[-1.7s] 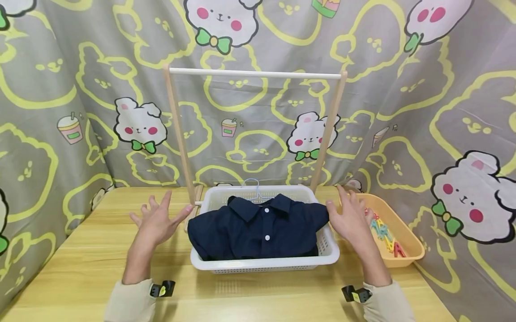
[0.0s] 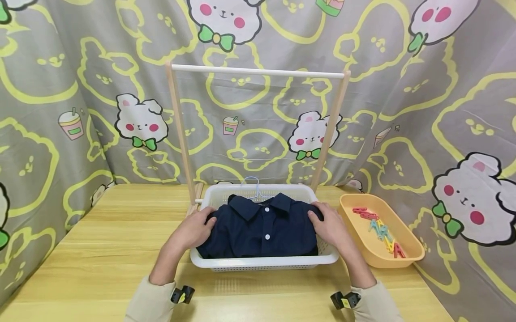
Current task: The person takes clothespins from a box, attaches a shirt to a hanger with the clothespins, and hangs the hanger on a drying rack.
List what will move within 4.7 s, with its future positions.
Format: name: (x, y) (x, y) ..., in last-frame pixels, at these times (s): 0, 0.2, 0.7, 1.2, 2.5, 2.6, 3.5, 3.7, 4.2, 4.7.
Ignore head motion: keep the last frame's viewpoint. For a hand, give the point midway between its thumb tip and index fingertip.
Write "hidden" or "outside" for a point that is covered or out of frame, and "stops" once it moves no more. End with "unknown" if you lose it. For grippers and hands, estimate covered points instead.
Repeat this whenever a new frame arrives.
navy blue collared shirt: (260, 228) (259, 228) (261, 228) (264, 221) (269, 213) stops
light blue hanger: (258, 194) (259, 194) (260, 191) (266, 174) (279, 155) (279, 154) (278, 158) stops
left hand: (215, 217) (215, 217) (215, 214) (212, 200) (206, 185) (206, 185) (211, 191) stops
right hand: (313, 208) (313, 208) (314, 209) (323, 197) (336, 186) (336, 186) (337, 188) (335, 188) (335, 188) (331, 187)

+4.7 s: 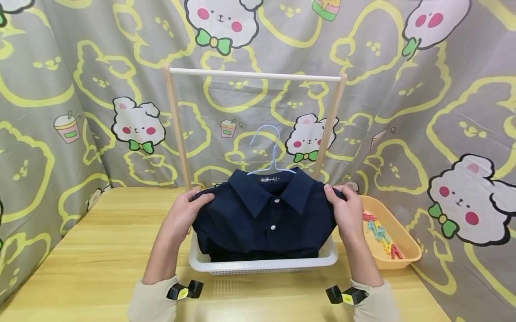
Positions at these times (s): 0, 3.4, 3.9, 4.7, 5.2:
teal clothespin: (380, 232) hidden hidden (366, 211) (366, 200)
left hand: (212, 196) (199, 199) stops

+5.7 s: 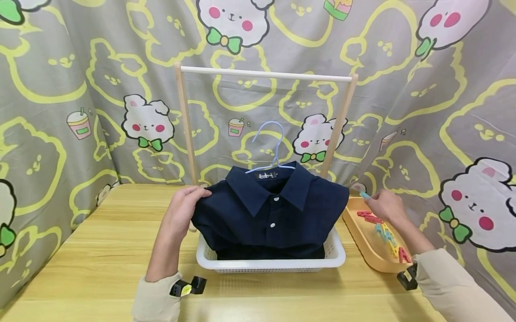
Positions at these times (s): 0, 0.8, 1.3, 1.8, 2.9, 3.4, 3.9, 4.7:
light blue hanger: (276, 159) (275, 160) (276, 159) (276, 160) (280, 147) (280, 155) (279, 160) (281, 161)
teal clothespin: (366, 197) (350, 169) (333, 154) (303, 153) (243, 171) (227, 169) (224, 172) (224, 180)
right hand: (373, 205) (357, 170) (341, 153) (310, 151) (244, 163) (226, 164) (223, 167) (224, 175)

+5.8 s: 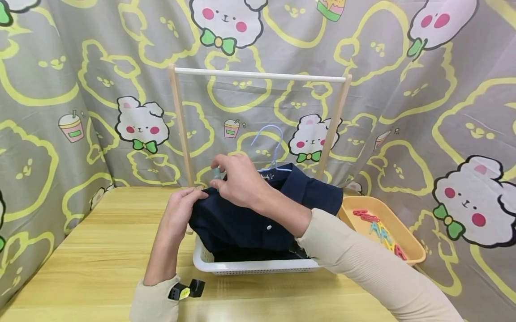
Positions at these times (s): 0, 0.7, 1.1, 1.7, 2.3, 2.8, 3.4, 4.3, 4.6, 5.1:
light blue hanger: (275, 162) (274, 160) (276, 142) (273, 161) stops
right hand: (210, 177) (219, 169) (246, 164) (286, 154) (330, 153) (357, 168) (372, 188) (379, 221) (379, 228) (379, 233)

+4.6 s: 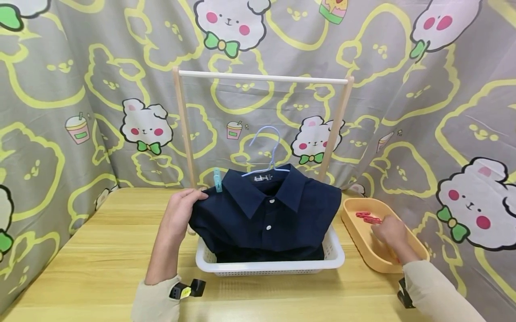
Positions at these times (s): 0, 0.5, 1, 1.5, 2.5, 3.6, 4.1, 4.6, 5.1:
teal clothespin: (377, 230) (376, 228) (375, 227) (370, 228) (368, 225) (362, 191) (352, 179) (344, 171) (336, 167)
right hand: (382, 230) (382, 235) (382, 237) (379, 238) (378, 233) (367, 193) (358, 179) (350, 169) (344, 161)

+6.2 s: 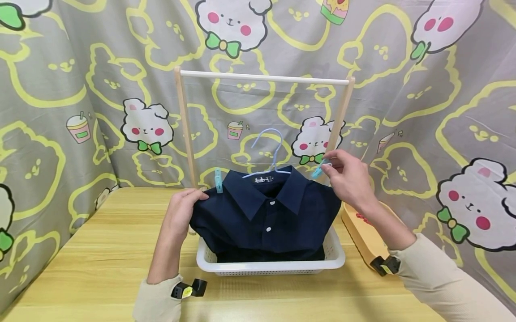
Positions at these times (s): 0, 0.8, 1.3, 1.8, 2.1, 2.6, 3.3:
teal clothespin: (319, 171) (317, 175) stops
right hand: (325, 162) (322, 167) (319, 168) (317, 170) (315, 170) (313, 168) (322, 181)

